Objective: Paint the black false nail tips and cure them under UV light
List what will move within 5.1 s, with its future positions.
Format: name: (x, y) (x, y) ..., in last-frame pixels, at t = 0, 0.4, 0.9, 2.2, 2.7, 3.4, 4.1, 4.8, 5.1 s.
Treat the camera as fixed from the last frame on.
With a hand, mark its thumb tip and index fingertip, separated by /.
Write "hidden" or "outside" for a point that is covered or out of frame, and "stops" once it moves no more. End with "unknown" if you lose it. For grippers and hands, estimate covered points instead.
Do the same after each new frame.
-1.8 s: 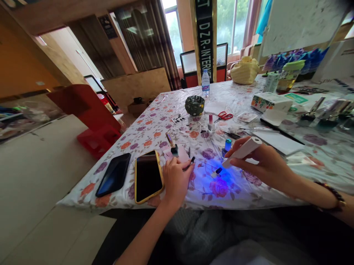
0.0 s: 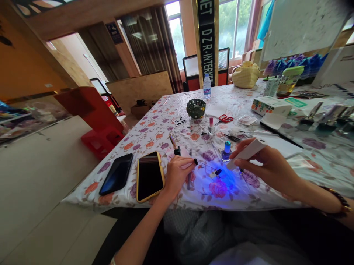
white handheld UV lamp: (246, 154) (243, 157) (241, 154) (264, 143) (265, 144) (262, 144) (261, 144) (263, 144) (260, 148)
black false nail tip on a stick: (196, 162) (197, 161) (198, 162) (204, 169) stops
left hand: (194, 164)/(196, 162) (194, 164)/(195, 162) (197, 164)/(200, 163) (203, 172)/(205, 172) stops
right hand: (237, 164)/(237, 150) (235, 167)/(233, 156) (238, 162)/(236, 151) (260, 153)/(263, 151) (262, 152)/(261, 149) (259, 153)/(260, 151) (258, 154)/(258, 151) (260, 156)/(257, 152) (257, 157)/(251, 150)

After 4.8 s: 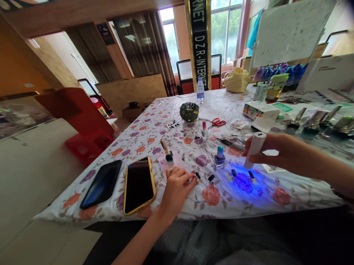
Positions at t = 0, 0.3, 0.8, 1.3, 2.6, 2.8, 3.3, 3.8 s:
white handheld UV lamp: (254, 150) (253, 154) (255, 138) (266, 125) (277, 133) (278, 134) (283, 136) (283, 136)
left hand: (197, 178)/(197, 179) (195, 179)/(197, 179) (197, 178)/(196, 181) (197, 178)/(196, 180) (185, 177)/(185, 178) (185, 175)/(184, 178) (174, 166)/(177, 163) (177, 166)/(177, 165)
right hand: (252, 162)/(249, 158) (249, 163)/(243, 156) (249, 147)/(247, 142) (257, 129)/(258, 126) unknown

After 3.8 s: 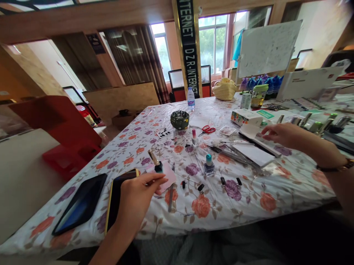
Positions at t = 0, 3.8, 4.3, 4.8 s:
white and green wet wipe pack: (266, 116) (288, 164) (280, 163) (288, 165)
left hand: (165, 178)/(165, 177) outside/(304, 186) outside/(308, 179) (351, 211)/(301, 181)

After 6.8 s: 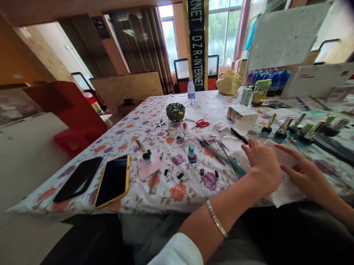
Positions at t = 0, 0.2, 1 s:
left hand: (273, 157)/(265, 156) (274, 166)/(266, 159) (270, 168)/(264, 159)

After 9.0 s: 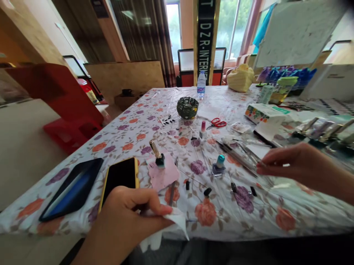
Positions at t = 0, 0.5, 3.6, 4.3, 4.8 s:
white wet wipe: (168, 224) (192, 236) hidden hidden hidden
left hand: (175, 214)/(158, 229) (194, 218)/(191, 227) unknown
right hand: (257, 168)/(258, 168) (236, 172)/(235, 171) unknown

